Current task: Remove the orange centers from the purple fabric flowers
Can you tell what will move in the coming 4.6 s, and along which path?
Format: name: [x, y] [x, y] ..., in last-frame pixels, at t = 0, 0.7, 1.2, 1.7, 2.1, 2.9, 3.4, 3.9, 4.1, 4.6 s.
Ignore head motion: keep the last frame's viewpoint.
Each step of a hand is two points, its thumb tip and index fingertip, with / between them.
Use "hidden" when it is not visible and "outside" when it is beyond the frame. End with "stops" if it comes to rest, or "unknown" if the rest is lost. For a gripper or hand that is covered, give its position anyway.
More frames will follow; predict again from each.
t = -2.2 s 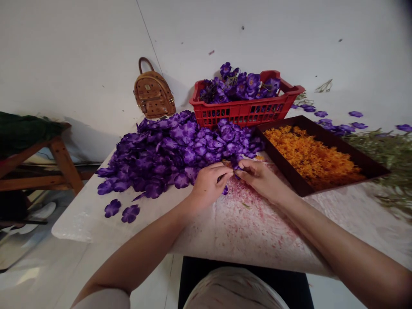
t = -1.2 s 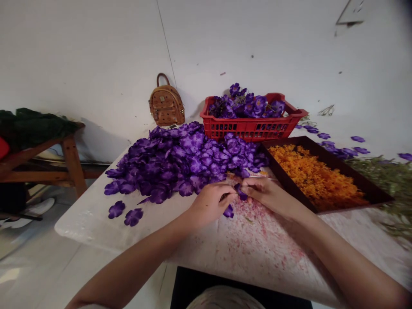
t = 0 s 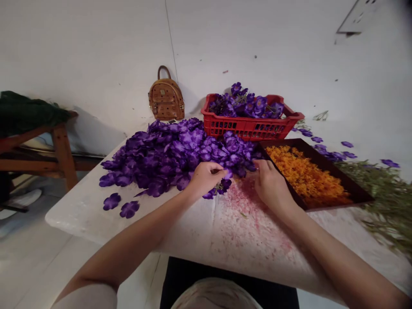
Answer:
green sprig with purple fabric flowers: [219, 185] [218, 187] [224, 184] [230, 188] stops
left hand: [227, 172]/[227, 178] [224, 172]/[223, 175] [227, 173]/[227, 173] [239, 179]/[240, 180] [239, 175]/[238, 179] [239, 178]/[240, 179] [232, 175]/[238, 176] [234, 178]/[234, 169] [234, 179]/[235, 170] [235, 177]/[234, 179]
right hand: [255, 174]/[248, 165] [239, 181]/[236, 183] [247, 174]/[246, 177] [241, 176]/[244, 181] [240, 179]/[240, 180] [240, 178]/[243, 179] [246, 176]/[243, 182] [240, 178]/[244, 186] stops

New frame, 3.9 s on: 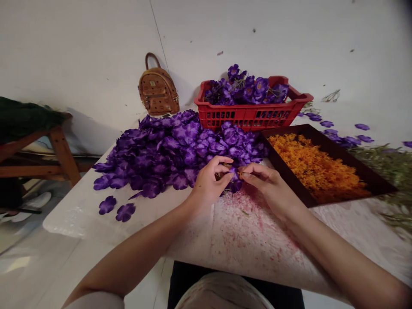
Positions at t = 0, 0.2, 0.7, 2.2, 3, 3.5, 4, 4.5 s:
green sprig with purple fabric flowers: [231, 183] [232, 185] [229, 186] [229, 190] [226, 198] [176, 194] [171, 194] [176, 197]
purple fabric petal piece: hidden hidden hidden hidden hidden hidden [176, 183] [188, 177]
left hand: [233, 174]/[233, 164] [233, 175]/[234, 165] [234, 173]/[233, 174] [236, 174]/[236, 177] [240, 174]/[237, 181] [178, 191]/[178, 190] [176, 186]/[171, 183] [183, 177]/[180, 186]

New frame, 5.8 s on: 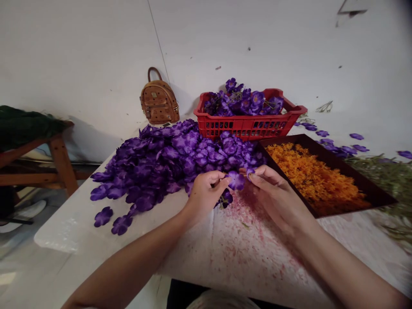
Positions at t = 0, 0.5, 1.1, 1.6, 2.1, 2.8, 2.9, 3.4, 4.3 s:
green sprig with purple fabric flowers: [224, 198] [226, 203] [227, 203] [230, 199] [229, 200] [228, 202] [227, 196] [234, 191] [234, 189]
purple fabric petal piece: [236, 180] [239, 181] [241, 184] [242, 181] [241, 183] [245, 178] [252, 174] [249, 182] [248, 181]
left hand: [231, 178]/[228, 188] [238, 182]/[231, 189] [239, 180]/[236, 188] [236, 183]/[237, 185] [236, 181]/[236, 186] [238, 175]/[235, 185] [232, 170]/[233, 181] [238, 182]/[240, 178] [237, 183]/[238, 184]
right hand: [250, 175]/[256, 182] [245, 179]/[248, 186] [241, 183]/[247, 187] [243, 182]/[249, 185] [243, 182]/[249, 189] [244, 180]/[247, 186] [248, 177]/[252, 185] stops

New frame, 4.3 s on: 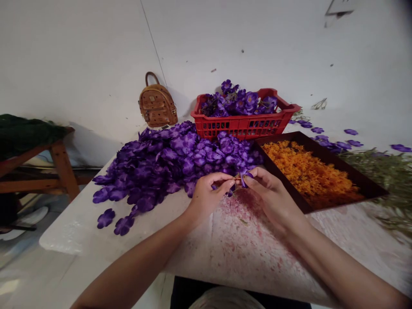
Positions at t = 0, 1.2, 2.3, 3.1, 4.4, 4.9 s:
green sprig with purple fabric flowers: [230, 186] [230, 186] [232, 187] [203, 201] [218, 201] [218, 201]
purple fabric petal piece: [244, 179] [241, 181] [237, 188] hidden hidden hidden
left hand: [233, 181]/[235, 182] [232, 185]/[237, 185] [229, 191]/[233, 196] [210, 171]/[212, 168] [229, 181]/[231, 181] [232, 182]/[231, 183]
right hand: [243, 176]/[248, 184] [241, 180]/[245, 188] [252, 173]/[244, 174] [245, 181]/[242, 185] [234, 176]/[235, 178] [235, 184]/[230, 182]

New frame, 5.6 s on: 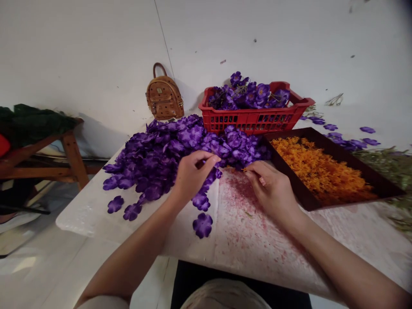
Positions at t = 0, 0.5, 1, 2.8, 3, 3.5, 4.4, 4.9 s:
green sprig with purple fabric flowers: [205, 189] [196, 202] [205, 191] [205, 191] [205, 191] [207, 190] [213, 191] [216, 191]
small orange flower center: [245, 170] [246, 170] [247, 170] [244, 173] [240, 171] [236, 174] [239, 174] [241, 173]
large purple fabric petal piece: [202, 225] [208, 215] [222, 173] [217, 172] [222, 173] [220, 166] [234, 172] [236, 172]
left hand: [217, 161]/[220, 167] [200, 224]/[202, 224] [222, 170]/[220, 175] [211, 171]/[215, 174] [215, 172]/[217, 175] [216, 165]/[220, 165] [233, 170]/[231, 173] [233, 168]/[236, 172]
right hand: [249, 173]/[245, 180] [251, 172]/[250, 179] [249, 170]/[250, 177] [245, 175]/[247, 181] [240, 173]/[244, 179] [235, 177]/[240, 182] [239, 174]/[244, 182] [241, 173]/[246, 181]

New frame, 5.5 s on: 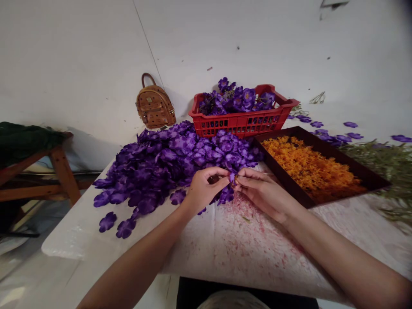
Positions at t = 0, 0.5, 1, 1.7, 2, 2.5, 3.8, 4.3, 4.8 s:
green sprig with purple fabric flowers: [213, 197] [215, 195] [214, 197] [213, 198] [215, 198] [216, 196] [217, 197] [220, 194] [223, 190]

